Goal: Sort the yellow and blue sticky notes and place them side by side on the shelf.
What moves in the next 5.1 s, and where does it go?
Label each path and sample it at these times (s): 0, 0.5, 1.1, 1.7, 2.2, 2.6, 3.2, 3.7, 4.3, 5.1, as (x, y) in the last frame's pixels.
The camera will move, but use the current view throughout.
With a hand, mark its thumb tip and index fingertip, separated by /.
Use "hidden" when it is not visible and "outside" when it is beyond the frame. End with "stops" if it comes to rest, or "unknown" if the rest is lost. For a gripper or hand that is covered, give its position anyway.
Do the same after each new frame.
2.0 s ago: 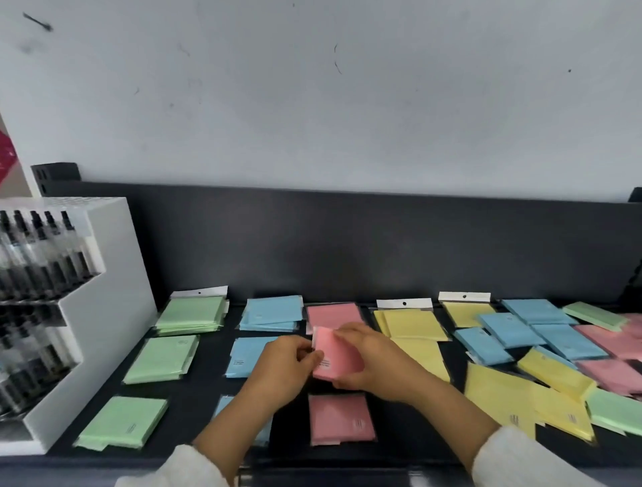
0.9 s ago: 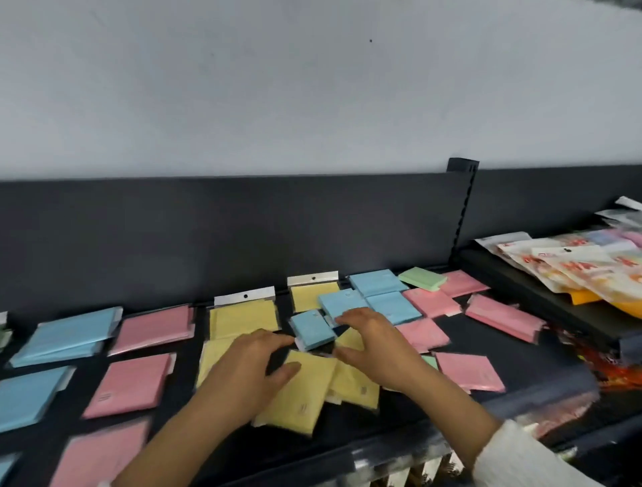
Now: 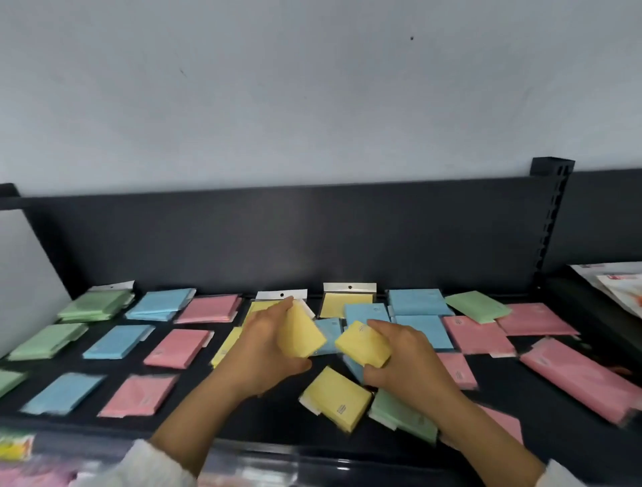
large yellow sticky note pack: (296, 332) (281, 293) (276, 311) stops
small yellow sticky note pack: (363, 344) (350, 310) (335, 304) (277, 327) (219, 402) (224, 405) (224, 405) (224, 405) (224, 405) hidden
yellow sticky note pack: (337, 399) (337, 399) (337, 399) (337, 399) (337, 399) (337, 386) (337, 368) (399, 339) (345, 345) (214, 395)
small blue sticky note pack: (327, 335) (327, 335) (327, 335) (327, 335) (327, 335) (327, 335) (327, 335) (331, 336) (247, 306) (108, 341)
left hand: (311, 362)/(297, 294) (282, 318)/(288, 261) (278, 327)/(302, 291) (251, 303)/(265, 288) (196, 341)/(211, 323) (253, 335)/(268, 317) (308, 329)/(320, 307) (343, 357)/(330, 317) (268, 321)/(235, 280) (97, 367)/(117, 314)
right hand: (362, 365)/(360, 323) (350, 328)/(346, 287) (334, 321)/(338, 280) (278, 345)/(272, 296) (219, 417)/(210, 374) (273, 386)/(281, 340) (328, 383)/(339, 333) (387, 349)/(403, 310) (332, 361)/(348, 311) (204, 417)/(219, 361)

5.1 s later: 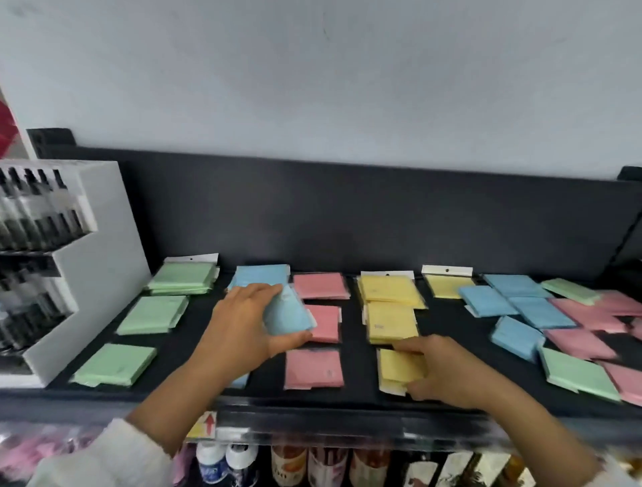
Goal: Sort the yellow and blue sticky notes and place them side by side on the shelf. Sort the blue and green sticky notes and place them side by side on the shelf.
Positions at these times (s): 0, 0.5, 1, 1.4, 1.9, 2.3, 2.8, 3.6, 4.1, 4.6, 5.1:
small blue sticky note pack: (287, 312) (228, 313) (210, 324) (220, 363) (214, 367) stops
small blue sticky note pack: (518, 337) (518, 337) (518, 337) (518, 337) (518, 337) (518, 337) (519, 335) (468, 304) (330, 306) (144, 280) (65, 267)
green sticky note pack: (579, 374) (579, 374) (579, 374) (579, 374) (579, 374) (579, 374) (575, 374) (545, 325) (399, 322) (158, 342) (90, 357)
left hand: (316, 337)/(281, 285) (248, 347)/(239, 273) (208, 334)/(206, 289) (209, 364)/(209, 352) (327, 326)/(332, 313) (513, 338)/(504, 312) (534, 346)/(502, 320) (478, 321)/(456, 290) (336, 324)/(318, 292) (142, 301)/(137, 263) (66, 292)/(58, 245)
right hand: (403, 387)/(388, 335) (269, 329)/(279, 300) (240, 307)/(223, 300) (241, 342)/(238, 328) (386, 316)/(375, 295) (557, 344)/(546, 321) (580, 390)/(550, 348) (538, 341)/(521, 290) (394, 341)/(383, 299) (156, 359)/(162, 318) (92, 378)/(112, 357)

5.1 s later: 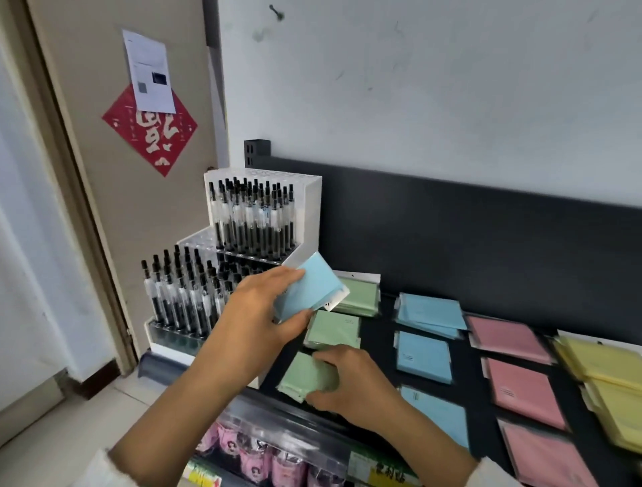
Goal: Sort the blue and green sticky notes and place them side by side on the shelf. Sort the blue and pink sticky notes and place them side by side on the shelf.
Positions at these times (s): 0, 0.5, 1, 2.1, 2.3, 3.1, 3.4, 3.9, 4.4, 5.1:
small blue sticky note pack: (309, 286) (423, 349) (435, 422) hidden hidden hidden hidden hidden (427, 419) (427, 419)
green sticky note pack: (308, 377) (293, 368) stops
blue sticky note pack: outside outside outside outside outside outside outside outside outside (465, 355)
small pink sticky note pack: outside outside outside outside outside outside outside outside outside (549, 431)
left hand: (309, 312)/(305, 263) (422, 369)/(430, 325) (436, 439)/(458, 396) outside outside outside outside outside outside (475, 395)/(445, 311)
right hand: (306, 397)/(315, 376) (468, 360)/(470, 326) (495, 363)/(492, 333) outside outside outside outside outside outside (566, 461)/(545, 396)

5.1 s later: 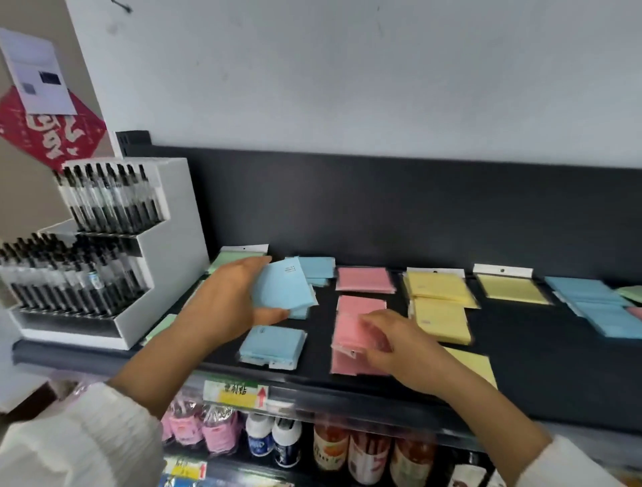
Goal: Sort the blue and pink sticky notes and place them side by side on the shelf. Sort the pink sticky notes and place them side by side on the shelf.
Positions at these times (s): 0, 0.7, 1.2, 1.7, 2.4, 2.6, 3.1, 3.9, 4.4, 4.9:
blue sticky note pack: (283, 285) (279, 290) (290, 300) (298, 301) stops
small pink sticky note pack: (359, 334) (359, 355) stops
pink sticky note pack: outside outside outside outside outside outside outside outside (579, 351) (432, 329)
large pink sticky note pack: outside outside outside outside outside outside outside outside outside (521, 311)
left hand: (287, 312)/(269, 254) (280, 307)/(277, 257) (288, 317)/(290, 287) (316, 288)/(328, 284) (563, 326)/(575, 310) outside outside outside (638, 377)/(626, 332) (469, 350)/(461, 309)
right hand: (358, 349)/(355, 309) (348, 320)/(340, 299) (347, 317)/(350, 295) (346, 326)/(354, 293) (636, 383)/(629, 335) outside outside outside outside (522, 341)/(514, 275)

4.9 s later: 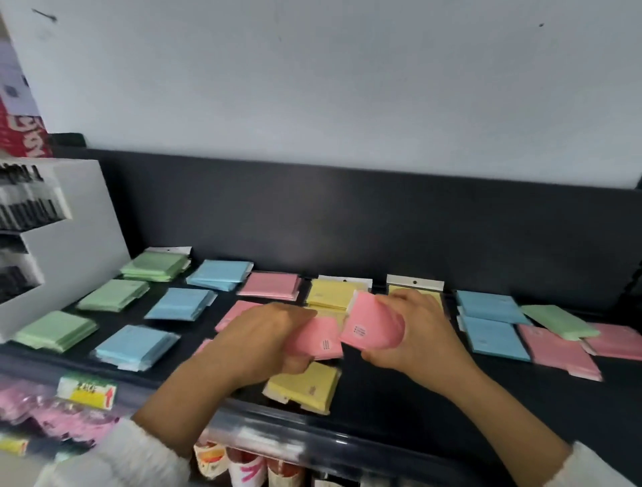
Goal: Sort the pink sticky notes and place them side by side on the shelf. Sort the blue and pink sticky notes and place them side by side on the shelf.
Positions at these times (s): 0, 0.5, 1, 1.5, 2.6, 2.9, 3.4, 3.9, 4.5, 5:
pink sticky note pack: (315, 337) (210, 297) (211, 300) (248, 321) stops
large pink sticky note pack: (373, 322) (277, 282) (263, 283) (270, 283) stops
blue sticky note pack: (495, 337) (495, 337) (495, 337) (495, 337) (495, 337) (495, 337) (495, 339) (506, 362) (470, 319) (336, 295)
pink sticky note pack: (559, 350) (559, 350) (559, 350) (559, 350) (559, 350) (559, 350) (548, 350) (560, 377) (526, 343) (405, 315)
left hand: (308, 360)/(317, 318) (187, 301)/(197, 278) (183, 297)/(198, 274) (209, 323)/(228, 298) (375, 344)/(396, 313) (504, 367)/(506, 332) (509, 362)/(489, 321) (524, 396)/(503, 340) (492, 353)/(453, 294) (350, 329)/(333, 269)
right hand: (357, 353)/(372, 286) (263, 301)/(275, 265) (255, 296)/(264, 271) (257, 274)/(257, 257) (461, 341)/(465, 312) (581, 359)/(580, 329) (553, 374)/(545, 336) (569, 406)/(551, 347) (529, 374)/(514, 304) (397, 344)/(395, 281)

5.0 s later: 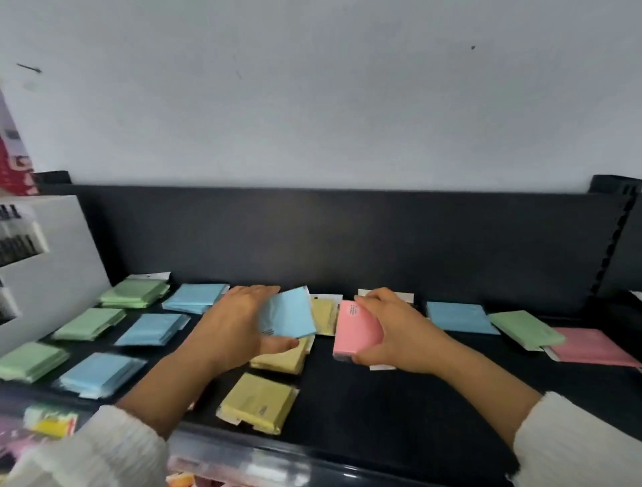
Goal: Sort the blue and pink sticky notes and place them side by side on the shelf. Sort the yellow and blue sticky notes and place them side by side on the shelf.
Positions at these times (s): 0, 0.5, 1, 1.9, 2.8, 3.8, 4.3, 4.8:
blue sticky note pack: (287, 313) (156, 301) (138, 301) (167, 326) stops
pink sticky note pack: (357, 329) (238, 313) (217, 337) stops
yellow sticky note pack with white hang tab: (383, 313) (383, 313) (383, 313) (383, 313) (383, 313) (391, 340) (393, 321) (369, 268)
large blue sticky note pack: (460, 317) (460, 317) (460, 317) (460, 317) (460, 317) (450, 342) (454, 329) (433, 301)
left hand: (299, 346)/(285, 288) (149, 325)/(149, 270) (125, 320)/(138, 278) (159, 320)/(174, 307) (398, 341)/(405, 321) (401, 363)/(397, 320) (403, 340)/(394, 291) (379, 288)/(367, 241)
right hand: (344, 359)/(348, 296) (210, 332)/(238, 290) (197, 351)/(214, 319) (198, 328)/(205, 302) (471, 335)/(468, 307) (451, 362)/(443, 324) (443, 345)/(447, 305) (422, 317)/(429, 267)

